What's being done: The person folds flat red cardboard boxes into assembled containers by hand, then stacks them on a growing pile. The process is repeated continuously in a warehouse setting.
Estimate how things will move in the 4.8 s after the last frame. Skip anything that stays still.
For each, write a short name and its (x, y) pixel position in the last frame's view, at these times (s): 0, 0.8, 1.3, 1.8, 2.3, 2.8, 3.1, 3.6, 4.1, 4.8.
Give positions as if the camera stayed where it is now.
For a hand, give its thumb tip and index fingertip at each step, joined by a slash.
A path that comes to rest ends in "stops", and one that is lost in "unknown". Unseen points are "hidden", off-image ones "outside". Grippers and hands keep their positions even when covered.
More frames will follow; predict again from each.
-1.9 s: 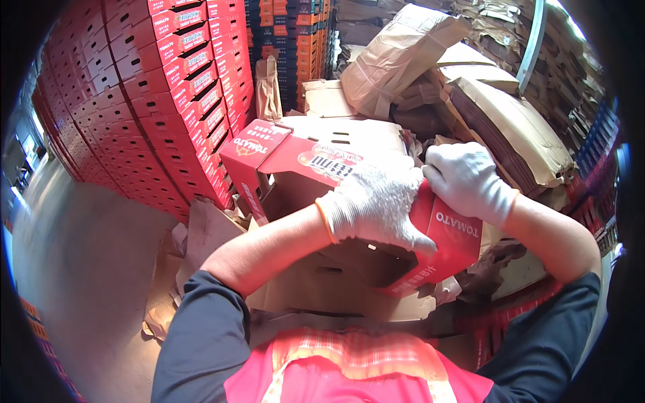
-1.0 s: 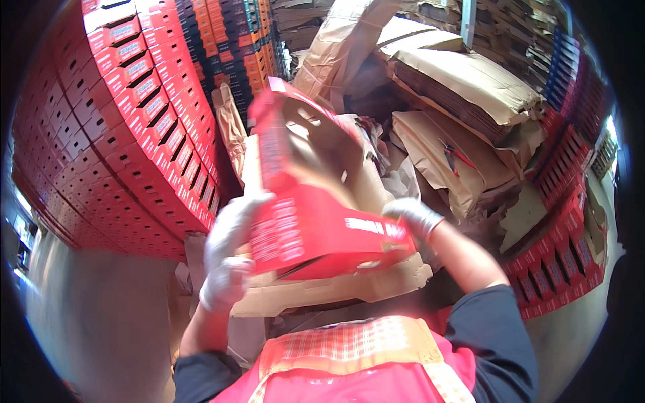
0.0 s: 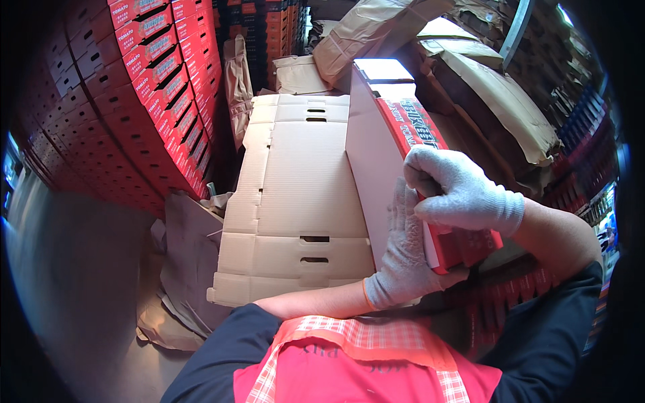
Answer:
red cardboard tomato box: (408, 166) (419, 162) (424, 163) (391, 175) (304, 198) (474, 318) (459, 342) (454, 337) (450, 339) hidden
red cardboard tomato box: (302, 186) (302, 186) (302, 186) (302, 186) (302, 186) (302, 186) (302, 186) (302, 186) (302, 186) (319, 191)
left hand: (460, 269)/(424, 180) (474, 269)/(438, 177) (468, 266)/(432, 175) (416, 258)/(360, 170) (301, 279)/(295, 238) (372, 376)/(392, 371) (403, 364)/(410, 361) (396, 359)/(405, 354) (389, 376)/(399, 372) (241, 192)/(228, 188)
right hand: (430, 203)/(431, 188) (458, 192)/(441, 168) (459, 193)/(442, 166) (340, 104)/(320, 86) (306, 267)/(301, 221) (422, 370)/(457, 345) (424, 370)/(450, 355) (418, 355)/(441, 344) (413, 356)/(434, 342) (394, 201)/(416, 193)

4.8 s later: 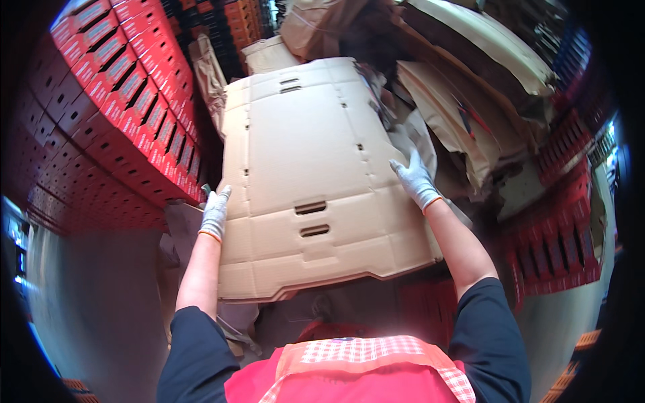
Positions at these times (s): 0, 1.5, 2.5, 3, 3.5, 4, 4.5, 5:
red cardboard tomato box: (307, 166) (322, 165) (340, 144) (277, 181) (290, 159) (299, 158) (306, 148) (357, 114)
left hand: (229, 185)/(217, 185) (259, 189)/(251, 189) (267, 218)/(271, 198) (357, 263)/(344, 251) (401, 146)/(354, 86) (414, 166)/(379, 99) (254, 179)/(259, 139) (390, 236)/(399, 143)
right hand: (390, 160)/(413, 147) (394, 170)/(394, 154) (427, 132)/(404, 105) (291, 127)/(281, 84) (399, 53)/(402, 32) (376, 84)/(385, 86) (346, 83)/(327, 32) (385, 170)/(387, 173)

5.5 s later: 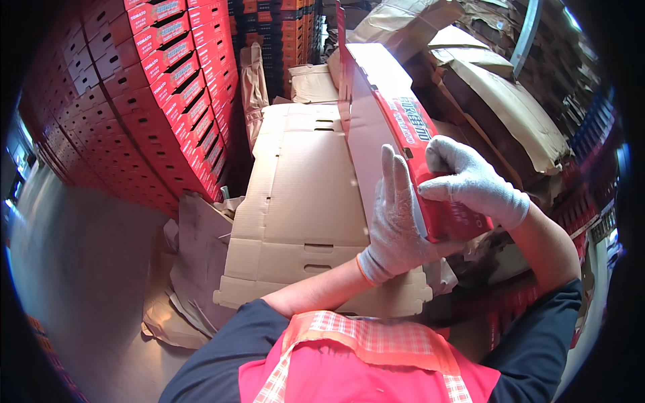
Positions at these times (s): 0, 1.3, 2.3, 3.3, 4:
red cardboard tomato box: (403, 151) (341, 216) (352, 216) (326, 216) (324, 201)
left hand: (456, 236)/(398, 147) (248, 232)/(262, 199) (275, 269)/(289, 245) (381, 303)/(380, 260) (425, 224)/(393, 173)
right hand: (422, 189)/(429, 172) (414, 216)/(401, 202) (421, 278)/(410, 246) (361, 152)/(362, 121) (406, 142)/(417, 146)

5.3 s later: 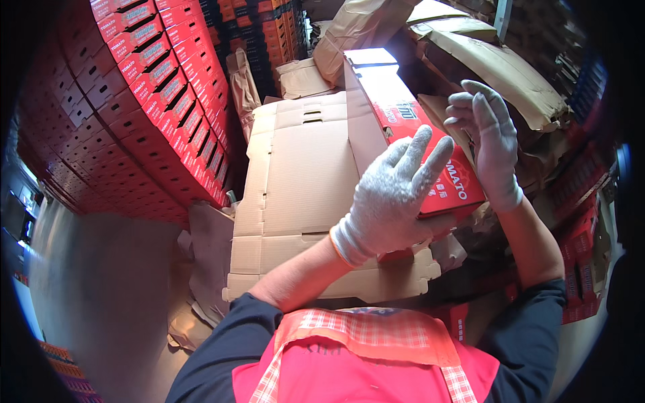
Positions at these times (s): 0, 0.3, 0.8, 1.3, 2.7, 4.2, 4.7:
red cardboard tomato box: (403, 141) (395, 137) (367, 139) (298, 178) (492, 326) hidden hidden
red cardboard tomato box: (307, 191) (307, 191) (307, 191) (307, 191) (307, 191) (321, 177) (316, 185)
left hand: (446, 223)/(448, 142) (455, 222)/(388, 131) (401, 240)/(377, 181) (263, 257)/(245, 239) (424, 379)/(433, 375) (319, 194)/(295, 181) (282, 220)/(272, 218)
right hand: (468, 115)/(458, 102) (406, 166)/(423, 151) (283, 180)/(279, 162) (313, 248)/(308, 208) (449, 359)/(471, 347) (344, 221)/(342, 199) (392, 214)/(391, 201)

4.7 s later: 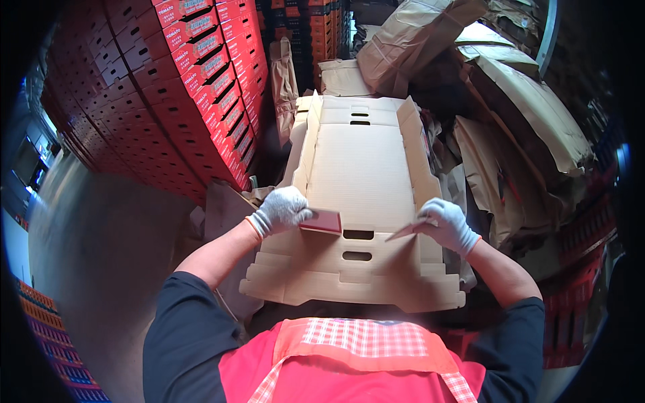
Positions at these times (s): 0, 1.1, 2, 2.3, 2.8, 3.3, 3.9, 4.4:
red cardboard tomato box: (359, 186) (367, 202) (327, 229) (311, 224) (275, 217) (373, 169) (403, 148) (366, 144)
left hand: (309, 215)/(299, 211) (304, 240)/(302, 216) (409, 225)/(385, 156) (419, 220)/(386, 162) (430, 228)/(410, 126) (262, 275)/(262, 222) (481, 258)/(492, 188) (478, 256)/(456, 179)
right hand: (417, 228)/(419, 215) (431, 220)/(419, 200) (382, 146)/(386, 130) (439, 133)/(446, 134) (396, 128)/(401, 133) (470, 146)/(449, 130) (501, 171)/(499, 141) (422, 180)/(428, 172)

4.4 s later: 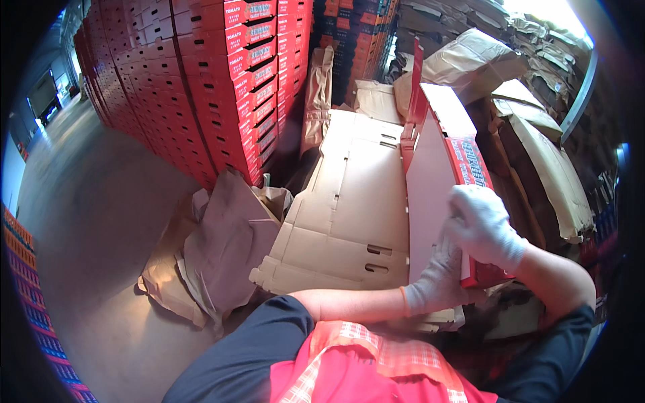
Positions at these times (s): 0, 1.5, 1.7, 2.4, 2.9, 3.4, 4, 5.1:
red cardboard tomato box: (448, 186) (408, 236) (392, 263) (417, 224) (403, 231) (401, 224) (394, 224) (477, 206)
left hand: (479, 298)/(476, 226) (351, 259)/(354, 243) (274, 350)/(326, 323) (341, 237)/(342, 219) (409, 320)/(425, 278) (471, 267)/(458, 209) (468, 188)/(462, 132) (492, 297)/(494, 214)
right hand: (450, 221)/(457, 215) (445, 271)/(456, 259) (425, 377)/(404, 344) (470, 242)/(465, 224) (448, 186)/(455, 159) (501, 201)/(501, 209) (435, 222)/(436, 190) (481, 246)/(492, 234)

